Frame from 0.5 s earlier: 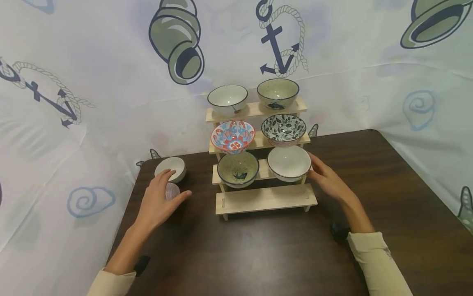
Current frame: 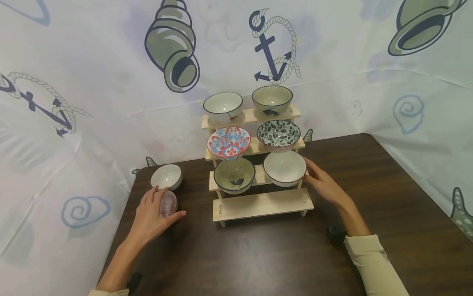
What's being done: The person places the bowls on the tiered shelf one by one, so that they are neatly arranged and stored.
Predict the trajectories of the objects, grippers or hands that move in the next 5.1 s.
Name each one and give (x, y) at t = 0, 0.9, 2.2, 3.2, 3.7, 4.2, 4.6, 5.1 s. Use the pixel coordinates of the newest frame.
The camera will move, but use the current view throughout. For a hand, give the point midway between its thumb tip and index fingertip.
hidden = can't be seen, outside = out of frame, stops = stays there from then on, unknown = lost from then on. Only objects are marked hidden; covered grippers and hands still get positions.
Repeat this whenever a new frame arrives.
purple striped bowl: (165, 203) (161, 203) (160, 198) (164, 190) (167, 189) (171, 195) (177, 202) (186, 212)
left hand: (171, 200) (168, 205) (159, 200) (165, 193) (170, 194) (175, 200) (181, 207) (191, 217)

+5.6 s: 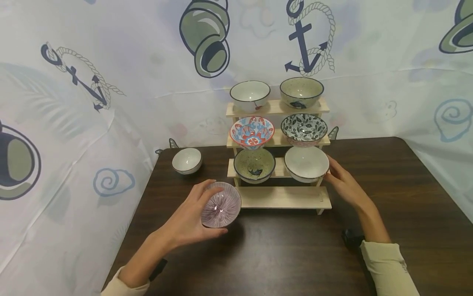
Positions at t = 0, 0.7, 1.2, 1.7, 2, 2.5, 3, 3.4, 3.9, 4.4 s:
purple striped bowl: (220, 205) (235, 210) (246, 213) (256, 215) (262, 216) (276, 213) (288, 210) (292, 209) (297, 205) (300, 204)
left hand: (219, 210) (234, 216) (245, 219) (254, 222) (260, 222) (274, 219) (285, 217) (289, 215) (293, 212) (295, 211)

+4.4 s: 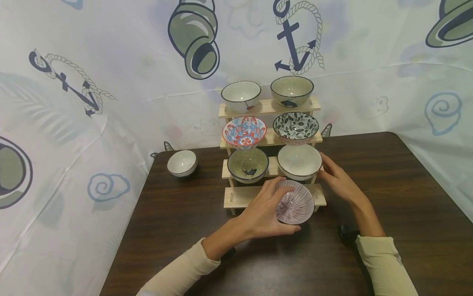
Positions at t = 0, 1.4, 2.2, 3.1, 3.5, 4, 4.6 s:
purple striped bowl: (293, 202) (300, 198) stops
left hand: (289, 209) (296, 203) (300, 199) (302, 199) (299, 199) (291, 199) (279, 202)

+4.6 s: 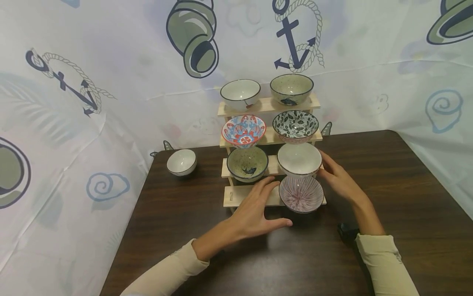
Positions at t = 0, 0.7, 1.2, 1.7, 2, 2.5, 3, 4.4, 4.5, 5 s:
left hand: (279, 201) (262, 207) (254, 206) (245, 205) (238, 202) (223, 194) (211, 183) (193, 167) (192, 167) (189, 165)

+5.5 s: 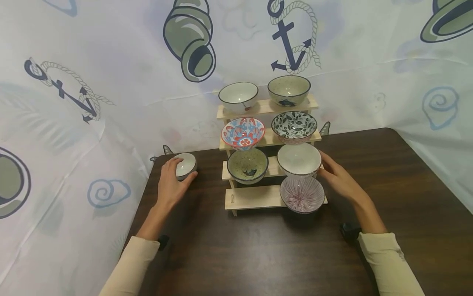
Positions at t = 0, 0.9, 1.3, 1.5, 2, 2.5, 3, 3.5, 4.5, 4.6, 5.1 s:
white bowl with dark rim: (183, 165) (183, 166) (182, 165) (182, 165) (183, 164) (183, 164) (181, 165) (174, 163) (170, 163) stops
left hand: (183, 166) (177, 164) (178, 163) (178, 163) (180, 164) (180, 163) (178, 165) (172, 163) (168, 164) stops

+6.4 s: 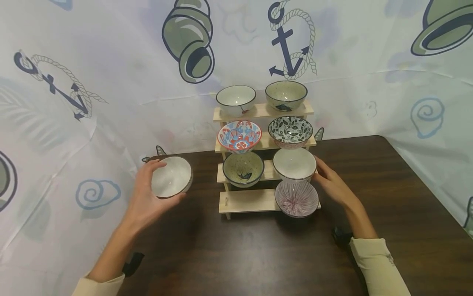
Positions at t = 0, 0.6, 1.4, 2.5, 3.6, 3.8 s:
white bowl with dark rim: (171, 178) (178, 184) (195, 189) (210, 200) (229, 210) (233, 211)
left hand: (169, 180) (176, 187) (194, 195) (209, 207) (228, 217) (231, 218)

